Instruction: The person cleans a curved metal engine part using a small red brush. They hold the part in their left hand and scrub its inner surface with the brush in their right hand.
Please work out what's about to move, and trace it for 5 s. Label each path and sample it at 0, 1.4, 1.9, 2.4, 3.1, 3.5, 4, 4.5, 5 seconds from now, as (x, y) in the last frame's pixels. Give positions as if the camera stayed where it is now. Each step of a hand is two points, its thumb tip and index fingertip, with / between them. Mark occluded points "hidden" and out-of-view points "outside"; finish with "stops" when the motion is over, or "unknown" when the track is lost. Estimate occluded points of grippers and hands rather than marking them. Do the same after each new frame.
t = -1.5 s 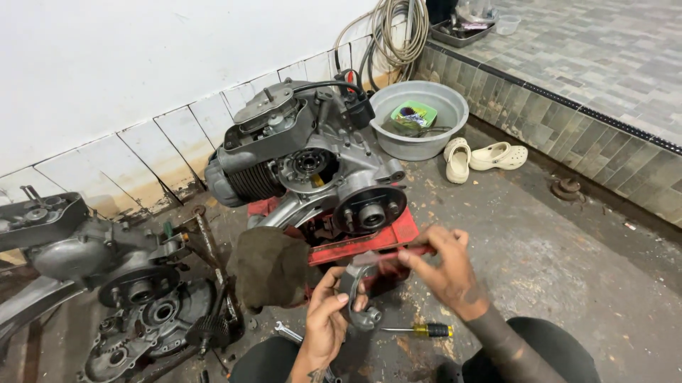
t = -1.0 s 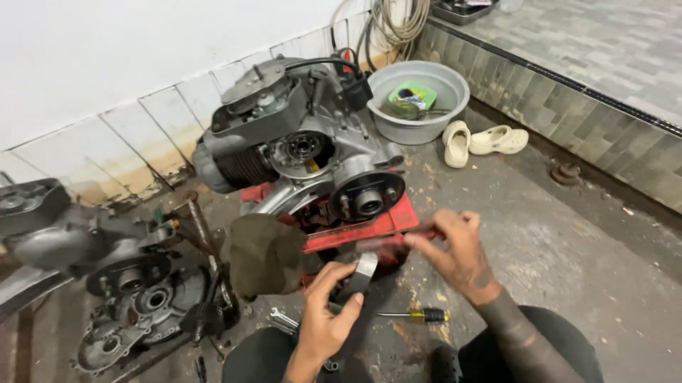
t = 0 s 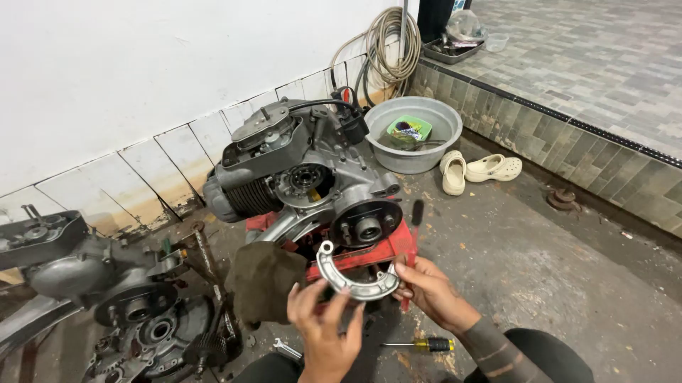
curved metal brake shoe: (352, 288) (336, 298) (334, 302) (339, 305) (297, 291) (314, 296) (347, 311) (346, 305) (357, 310)
small red brush: (411, 255) (384, 261) (374, 282) (375, 287) (363, 303) (367, 302) (377, 277) (391, 270) (390, 277)
left hand: (361, 306)/(342, 287) (329, 292)/(339, 274) (324, 292)/(340, 276) (327, 294)/(340, 273) (282, 287)/(299, 270) (298, 287)/(313, 273) (332, 293)/(352, 283) (333, 294)/(344, 277) (352, 306)/(358, 286)
right hand: (398, 269)/(395, 276) (397, 261)/(398, 250) (386, 276)/(386, 270) (386, 284)/(386, 275) (376, 304)/(380, 298) (371, 301)/(376, 292) (383, 279)/(393, 270) (394, 270)/(399, 265) (399, 272)/(404, 273)

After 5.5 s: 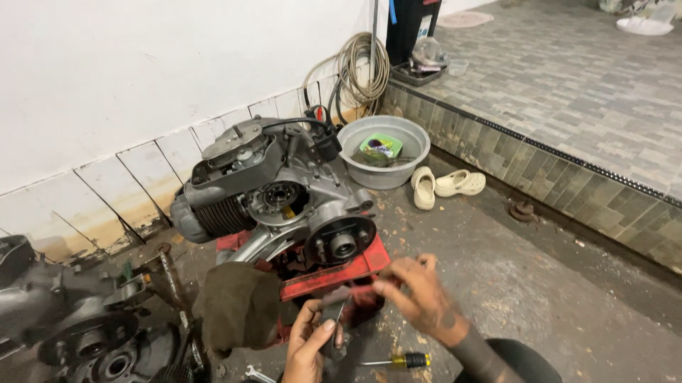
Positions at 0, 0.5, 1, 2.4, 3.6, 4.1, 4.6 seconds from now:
small red brush: (365, 288) (374, 280) (358, 301) (361, 297) (379, 263) (365, 290) (354, 312)
left hand: (330, 323)/(331, 305) (311, 309)/(318, 296) (308, 307)/(319, 292) (311, 306)/(330, 301) (307, 306)/(324, 293) (311, 306)/(326, 292) (301, 305)/(316, 292)
right hand: (378, 284)/(382, 284) (379, 280)/(388, 277) (365, 299)/(371, 291) (361, 301)/(365, 296) (385, 266)/(391, 264) (371, 289)/(384, 278) (364, 309)/(369, 303)

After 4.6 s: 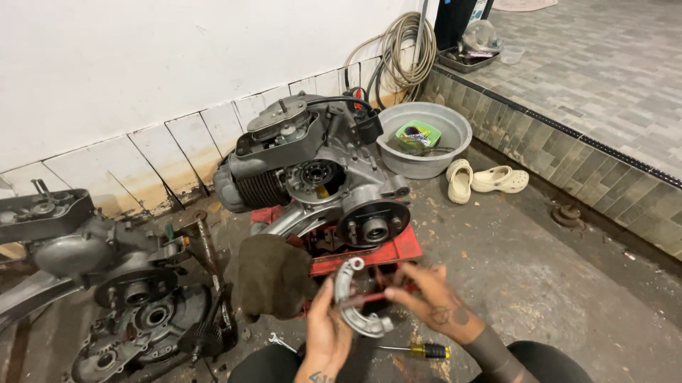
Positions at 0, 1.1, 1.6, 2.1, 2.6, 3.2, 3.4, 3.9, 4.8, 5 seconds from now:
curved metal brake shoe: (345, 303) (356, 315) (362, 314) (358, 313) (360, 312) (361, 309) (363, 310) (359, 310) stops
small red brush: (379, 296) (382, 311) (404, 270) (395, 284) (407, 270) (416, 257) (410, 263) (403, 275) (405, 272) (411, 263)
left hand: (327, 284)/(342, 273) (344, 288)/(361, 281) (348, 290)/(361, 280) (347, 288)/(360, 277) (346, 287)/(360, 277) (355, 292)/(366, 279) (363, 297)/(371, 284) (358, 297)/(363, 285) stops
right hand: (390, 294)/(396, 289) (388, 311)/(396, 299) (406, 277)/(411, 268) (402, 279)/(412, 271) (412, 269)/(422, 263) (425, 256)/(426, 262) (420, 263)/(423, 269) (417, 267)/(418, 273) (418, 265)/(418, 274) (422, 260)/(424, 268)

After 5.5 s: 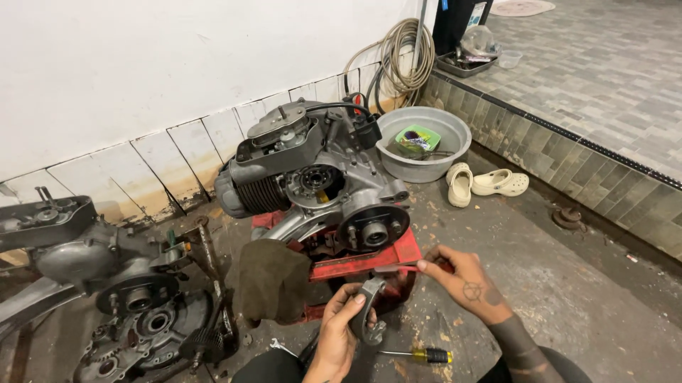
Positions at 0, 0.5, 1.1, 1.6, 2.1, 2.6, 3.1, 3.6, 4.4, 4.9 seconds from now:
small red brush: (411, 268) (410, 268) (410, 270) (405, 279) (408, 276) (410, 269) (409, 274) (415, 268) (422, 250) (398, 288)
left hand: (359, 300)/(365, 290) (362, 300)/(368, 292) (370, 306)/(372, 288) stops
right hand: (420, 267)/(422, 271) (420, 265)/(423, 272) (419, 267)/(422, 273) (414, 273)/(416, 281) (416, 269)/(420, 275) (417, 267)/(423, 273) (418, 269)/(420, 276) (421, 266)/(430, 274) (430, 248)/(429, 265) (405, 278)/(407, 285)

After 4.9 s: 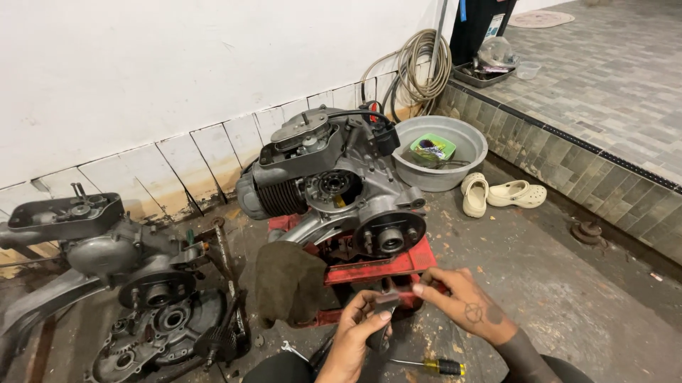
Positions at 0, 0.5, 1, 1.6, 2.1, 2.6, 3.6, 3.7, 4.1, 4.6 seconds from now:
small red brush: (411, 296) (421, 279) (420, 277) (420, 278) (421, 280) (419, 278) (414, 287) (414, 287) (417, 280) (413, 287)
right hand: (418, 286)/(421, 294) (427, 275)/(433, 284) (428, 275)/(433, 284) (428, 276)/(432, 286) (430, 276)/(432, 285) (428, 276)/(435, 286) (424, 280)/(431, 292) (425, 281)/(431, 290) (424, 278)/(432, 286) (424, 278)/(421, 287)

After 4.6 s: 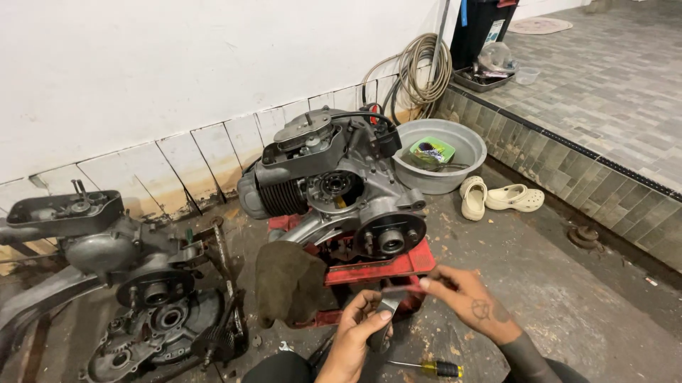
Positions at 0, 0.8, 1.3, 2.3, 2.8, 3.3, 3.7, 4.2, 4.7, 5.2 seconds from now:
curved metal brake shoe: (380, 319) (383, 321) (380, 321) (379, 313) (378, 330) (378, 324) (376, 303) (384, 307) stops
small red brush: (416, 288) (425, 279) (416, 293) (428, 275) (426, 289) (443, 264) (429, 277) (424, 279) (420, 294) (425, 277)
left hand: (385, 316)/(387, 302) (386, 318)/(388, 305) (384, 319)/(385, 302) (380, 311)/(385, 289) (368, 301)/(384, 291) (370, 301)/(382, 287) (371, 305)/(372, 285) (384, 324)/(384, 285) (388, 327)/(390, 288) (388, 325)/(388, 287)
right hand: (427, 279)/(424, 289) (433, 277)/(438, 283) (426, 285)/(429, 295) (438, 275)/(439, 283) (439, 282)/(444, 281) (447, 267)/(453, 258) (434, 275)/(437, 279) (431, 283)/(436, 284) (429, 289)/(433, 290) (429, 282)/(439, 283)

